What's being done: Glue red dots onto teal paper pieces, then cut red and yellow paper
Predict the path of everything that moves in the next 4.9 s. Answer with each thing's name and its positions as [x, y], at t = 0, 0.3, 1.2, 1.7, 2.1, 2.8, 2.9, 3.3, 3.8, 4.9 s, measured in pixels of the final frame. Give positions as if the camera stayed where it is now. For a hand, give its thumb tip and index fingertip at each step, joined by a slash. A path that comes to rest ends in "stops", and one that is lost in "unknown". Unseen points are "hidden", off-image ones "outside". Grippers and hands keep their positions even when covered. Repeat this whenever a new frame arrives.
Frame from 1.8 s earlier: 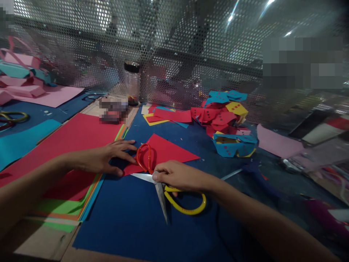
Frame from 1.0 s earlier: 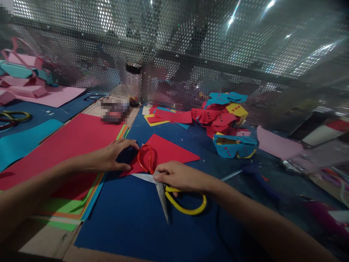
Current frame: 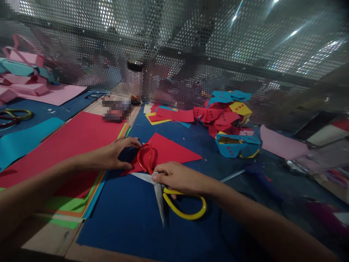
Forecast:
scissors with red and yellow handles: [159, 186] [158, 186] [156, 187] [154, 188] [153, 189] [152, 190] [151, 190] [151, 190] [152, 193] [217, 162]
left hand: [132, 166]/[140, 147] [133, 165]/[142, 143] [132, 166]/[142, 139] [130, 167]/[142, 139] [130, 167]/[142, 139] [130, 167]/[142, 139] [130, 167]/[142, 139] [130, 166]/[142, 139] [130, 167]/[142, 140] [135, 156]/[141, 154]
right hand: [153, 178]/[161, 184] [152, 179]/[161, 184] [150, 180]/[158, 186] [149, 181]/[160, 185] [148, 182]/[160, 185] [147, 182]/[159, 185] [147, 182]/[159, 186] [146, 183]/[158, 186] [146, 184]/[158, 188] [203, 156]/[212, 162]

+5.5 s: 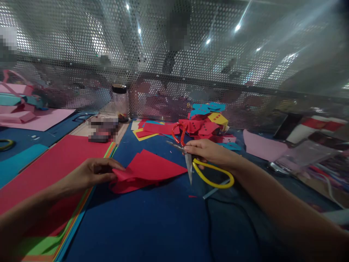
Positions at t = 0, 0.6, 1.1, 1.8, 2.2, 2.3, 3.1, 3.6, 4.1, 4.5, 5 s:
scissors with red and yellow handles: [189, 155] [178, 148] stops
red paper with pointed notched ends: [147, 170] [150, 171] [151, 171] [147, 163] [145, 163] [145, 163] [141, 166] [140, 180] [147, 178] [154, 177] [154, 177]
yellow paper rectangle: [141, 137] [141, 137] [141, 137] [141, 137] [141, 137] [141, 137] [141, 137] [141, 137] [141, 137] [148, 137] [146, 125]
left hand: [118, 175]/[123, 171] [119, 180]/[125, 180] [119, 176]/[123, 178] [118, 176]/[122, 174] [120, 179]/[115, 179] [120, 179]/[114, 182] [119, 169]/[113, 180] [117, 162]/[116, 170] [138, 141]/[139, 135] [141, 137]/[140, 132] [137, 123]/[138, 122]
right hand: [181, 149]/[186, 156] [172, 146]/[182, 148] [178, 145]/[179, 145] [139, 185]/[142, 181] [143, 178]/[145, 180] [144, 178]/[146, 181] [144, 183]/[148, 183] [144, 201]/[151, 195] [165, 174]/[167, 174] [170, 164]/[172, 164] [179, 151]/[180, 153]

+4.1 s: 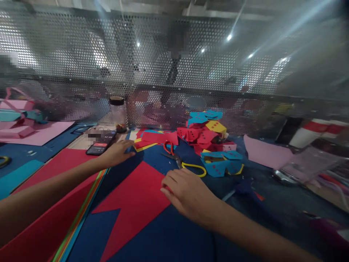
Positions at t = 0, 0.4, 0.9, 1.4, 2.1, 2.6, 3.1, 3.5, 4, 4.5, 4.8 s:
scissors with red and yellow handles: [178, 159] [178, 159] [178, 159] [178, 159] [178, 159] [178, 159] [178, 159] [179, 160] [177, 163] [180, 152] [164, 162]
red paper with pointed notched ends: [140, 200] [147, 199] stops
yellow paper rectangle: [143, 148] [146, 147] [144, 135] [144, 130] [164, 156] [166, 157] [167, 177] [168, 185] [166, 182] [165, 185] [164, 188]
left hand: [135, 153]/[136, 145] [139, 147]/[138, 142] [133, 134]/[135, 133] [129, 129]/[126, 130] [139, 144]/[136, 133] [146, 159]/[146, 158] [145, 169]/[152, 173] [149, 177]/[154, 184] [150, 180]/[154, 188] [151, 172]/[155, 165] [155, 170]/[157, 158]
right hand: [162, 189]/[164, 189] [168, 177]/[170, 178] [176, 164]/[178, 165] [179, 151]/[182, 142] [177, 153]/[177, 154] [182, 148]/[176, 154] [191, 163]/[187, 162] [191, 166]/[187, 166] [186, 165]/[186, 168] [177, 160]/[182, 158] [168, 173]/[172, 168]

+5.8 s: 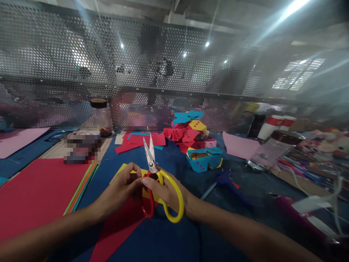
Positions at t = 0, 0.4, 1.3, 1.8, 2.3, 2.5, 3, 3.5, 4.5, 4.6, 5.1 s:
scissors with red and yellow handles: [154, 173] [156, 170] [179, 165] [187, 161] [194, 161] [194, 160] [186, 165] [176, 170] [182, 186] stops
yellow paper rectangle: [146, 188] [146, 188] [147, 178] [142, 163] [142, 178] [142, 184] [133, 206] [126, 204] [126, 199] stops
left hand: [146, 176]/[139, 177] [145, 171]/[144, 174] [138, 175]/[140, 170] [139, 169]/[137, 160] [145, 181]/[142, 171] [144, 179]/[143, 169] [136, 193]/[138, 186] [149, 181]/[147, 180] [143, 169]/[138, 175] stops
right hand: [142, 181]/[142, 182] [142, 180]/[146, 185] [170, 173]/[174, 170] [170, 169]/[176, 164] [174, 169]/[179, 170] [176, 167]/[179, 164] [166, 181]/[172, 171] [168, 186]/[167, 180] [179, 199]/[189, 203] [180, 200]/[189, 203] [182, 195]/[189, 196]

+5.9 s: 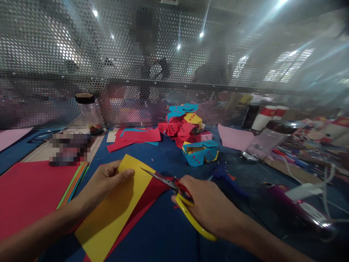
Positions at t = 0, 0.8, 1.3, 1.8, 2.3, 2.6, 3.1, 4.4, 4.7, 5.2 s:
yellow paper rectangle: [117, 207] [116, 208] [116, 209] [116, 209] [116, 209] [116, 209] [116, 210] [117, 214] [117, 216] [118, 219]
left hand: [138, 170]/[129, 178] [138, 171]/[128, 180] [138, 170]/[126, 180] [138, 171]/[130, 178] [138, 172]/[131, 179] [138, 171]/[131, 178] [138, 171]/[132, 178] [141, 177]/[138, 182] [143, 182]/[140, 183] [145, 186]/[144, 184]
right hand: [177, 196]/[183, 196] [177, 196]/[185, 199] [177, 196]/[184, 198] [178, 197]/[186, 200] [179, 197]/[187, 200] [178, 196]/[186, 200] [178, 196]/[187, 201] [174, 198]/[183, 200] [173, 199]/[181, 200] [172, 202]/[179, 200]

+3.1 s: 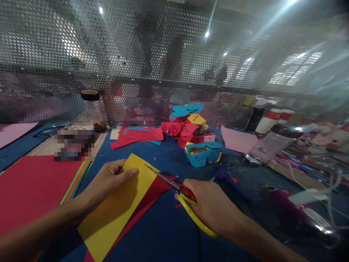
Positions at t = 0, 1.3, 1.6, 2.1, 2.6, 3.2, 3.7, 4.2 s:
yellow paper rectangle: [120, 206] [120, 210] [121, 212] [122, 215] stops
left hand: [142, 169]/[136, 176] [145, 175]/[141, 180] [147, 180]/[144, 181] [148, 184]/[147, 182] [149, 185]/[147, 184] [149, 187]/[148, 184] [148, 187]/[147, 186] [149, 188]/[145, 187]
right hand: [180, 196]/[189, 201] [176, 197]/[185, 200] [175, 199]/[183, 199] [174, 201]/[181, 199] [172, 200]/[182, 202] [173, 200]/[182, 204] [174, 200]/[183, 205] [175, 199]/[184, 205]

